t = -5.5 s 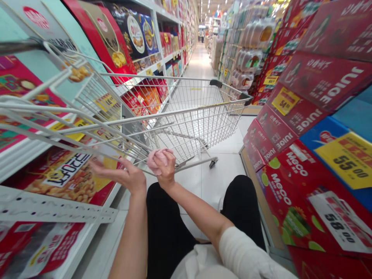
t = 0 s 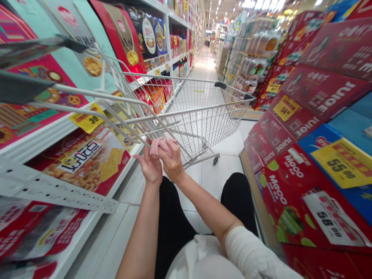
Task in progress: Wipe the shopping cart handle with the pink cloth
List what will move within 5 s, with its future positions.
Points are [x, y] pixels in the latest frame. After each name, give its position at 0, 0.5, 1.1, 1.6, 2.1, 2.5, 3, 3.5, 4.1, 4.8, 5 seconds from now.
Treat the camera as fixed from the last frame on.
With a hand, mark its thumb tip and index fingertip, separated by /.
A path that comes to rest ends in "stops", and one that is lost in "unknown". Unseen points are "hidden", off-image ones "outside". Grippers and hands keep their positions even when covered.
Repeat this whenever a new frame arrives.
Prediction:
pink cloth: [160, 146] [164, 148] [169, 156] [172, 156] [188, 153] [179, 140] [146, 102] [155, 92] [192, 97] [217, 84] [229, 92]
metal shopping cart: [171, 118] [174, 114] [176, 114] [177, 113] [177, 111] [178, 114] [176, 113] [181, 106] [185, 100] [203, 94] [208, 97]
left hand: [131, 155]/[153, 139] [146, 158]/[147, 142] [159, 152]/[153, 143] [161, 152]/[154, 144] [161, 153]/[155, 144] [163, 152]/[157, 144] [162, 152]/[157, 143] [167, 141]/[164, 134] [114, 106]/[96, 90] [166, 51]/[177, 71] [189, 52]/[192, 71]
right hand: [158, 155]/[154, 149] [163, 157]/[158, 153] [171, 163]/[166, 161] [173, 163]/[169, 161] [188, 159]/[184, 158] [176, 146]/[171, 143] [149, 110]/[138, 105] [158, 100]/[150, 88] [189, 103]/[193, 95] [218, 93]/[216, 85] [225, 99]/[226, 90]

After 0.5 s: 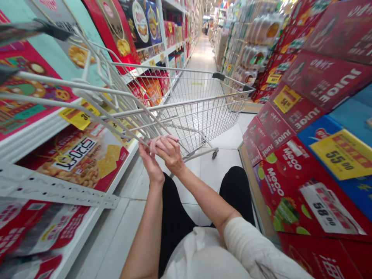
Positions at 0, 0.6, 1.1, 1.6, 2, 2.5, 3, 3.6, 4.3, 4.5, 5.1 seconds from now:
pink cloth: [160, 144] [165, 152] [169, 152] [185, 149] [174, 135] [135, 95] [146, 84] [186, 89] [212, 74] [226, 82] [267, 32]
metal shopping cart: [169, 109] [171, 108] [172, 107] [172, 105] [173, 108] [170, 107] [176, 100] [179, 92] [196, 85] [202, 88] [221, 80]
left hand: [139, 155]/[141, 139] [154, 148]/[148, 140] [156, 148]/[149, 140] [157, 149]/[150, 140] [158, 149]/[152, 140] [157, 149]/[152, 139] [163, 136]/[159, 130] [95, 99]/[75, 82] [146, 29]/[165, 57] [175, 31]/[182, 57] [230, 44]/[225, 51]
right hand: [160, 153]/[154, 149] [168, 159]/[162, 157] [170, 159]/[166, 157] [185, 154]/[181, 154] [172, 141]/[166, 139] [139, 104]/[127, 99] [150, 93]/[140, 79] [182, 95]/[187, 87] [213, 84]/[211, 75] [221, 91]/[222, 80] [268, 51]/[250, 45]

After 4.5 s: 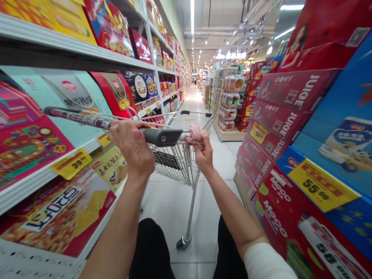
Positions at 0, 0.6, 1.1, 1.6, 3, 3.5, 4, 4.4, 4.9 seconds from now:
pink cloth: [195, 135] [200, 118] [201, 118] [204, 117] [236, 115] [155, 117] [225, 114] [227, 114] [156, 125]
metal shopping cart: [171, 146] [180, 144] [179, 141] [180, 140] [183, 142] [186, 142] [185, 140] [187, 140] [191, 141]
left hand: [136, 132]/[152, 131] [182, 122]/[185, 121] [151, 102]/[145, 116] [159, 104]/[157, 119] unknown
right hand: [192, 141]/[192, 134] [203, 128]/[192, 124] [198, 120]/[194, 119] [205, 122]/[200, 114] [230, 117]/[228, 110] [157, 121]/[147, 113] [223, 115]/[220, 107] [221, 118]/[223, 108] [161, 126]/[151, 118]

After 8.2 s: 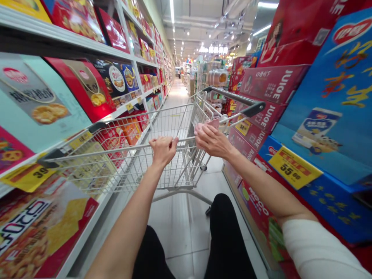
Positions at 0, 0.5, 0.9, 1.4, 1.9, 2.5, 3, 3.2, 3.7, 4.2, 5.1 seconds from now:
pink cloth: [205, 129] [211, 133] [209, 133] [225, 130] [222, 132] [215, 146] [209, 157] [212, 153] [210, 155] [211, 150] [202, 150]
metal shopping cart: [154, 151] [157, 153] [157, 152] [157, 152] [164, 150] [164, 149] [164, 148] [165, 149] [164, 148] [165, 148] [159, 149]
left hand: [176, 140]/[171, 150] [176, 140]/[171, 150] [176, 139]/[170, 150] [176, 140]/[171, 150] [208, 127]/[211, 136] [207, 127]/[210, 135] [207, 126]/[210, 135] [207, 126]/[211, 135] [206, 125]/[212, 133] [197, 145]/[197, 135] [191, 150]/[193, 144]
right hand: [199, 143]/[193, 139] [208, 145]/[204, 139] [205, 144]/[201, 137] [219, 144]/[217, 136] [216, 144]/[215, 135] [213, 156]/[208, 149] [209, 166]/[204, 159] [212, 162]/[207, 154] [209, 163]/[205, 157] [210, 159]/[205, 151] [201, 164]/[195, 154]

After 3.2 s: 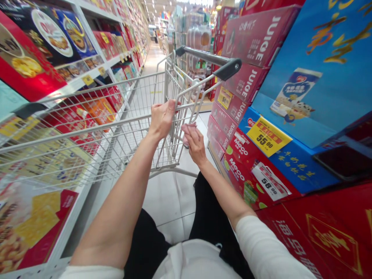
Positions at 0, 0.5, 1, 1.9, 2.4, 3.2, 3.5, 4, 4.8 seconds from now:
pink cloth: [188, 132] [186, 134] [185, 128] [177, 130] [178, 130] [178, 132] [177, 132] [176, 139] [173, 157]
left hand: [172, 97]/[182, 110] [170, 96]/[183, 108] [164, 123]/[165, 111] [159, 130]/[165, 123] [159, 130]/[165, 122] [162, 132]/[164, 121] [150, 142]/[150, 133] [159, 152]/[153, 144] [157, 150]/[161, 144]
right hand: [189, 141]/[182, 133] [186, 143]/[181, 136] [185, 138]/[179, 130] [177, 144]/[170, 134] [176, 142]/[170, 132] [178, 145]/[172, 132] [174, 145]/[168, 135] [173, 151]/[168, 141] [175, 166]/[168, 159]

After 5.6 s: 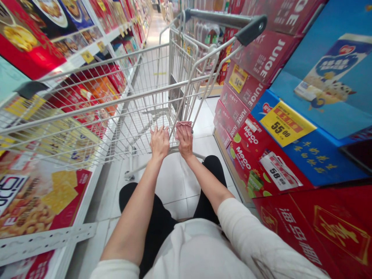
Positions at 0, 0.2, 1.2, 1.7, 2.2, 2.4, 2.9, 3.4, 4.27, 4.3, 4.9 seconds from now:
pink cloth: [184, 127] [181, 136] [192, 116] [202, 94] [199, 87] [177, 85] [175, 86] [175, 98] [190, 95] [184, 96] [161, 108]
metal shopping cart: [133, 107] [132, 107] [135, 112] [133, 115] [131, 114] [132, 115] [129, 116] [129, 116] [127, 119] stops
left hand: [165, 131]/[169, 128] [166, 131]/[169, 128] [177, 133]/[178, 128] [162, 121]/[158, 106] [162, 116]/[155, 96] [158, 113]/[154, 97] [155, 113]/[154, 97] [156, 114]/[154, 98] [155, 120]/[152, 102] [155, 121]/[152, 103] [151, 131]/[150, 117]
right hand: [180, 138]/[175, 131] [181, 146]/[174, 139] [188, 127]/[185, 116] [197, 108]/[194, 95] [195, 105]/[190, 90] [170, 99]/[164, 86] [172, 104]/[165, 91] [167, 111]/[166, 97] [180, 109]/[175, 99] [178, 110]/[173, 100] [160, 122]/[154, 115]

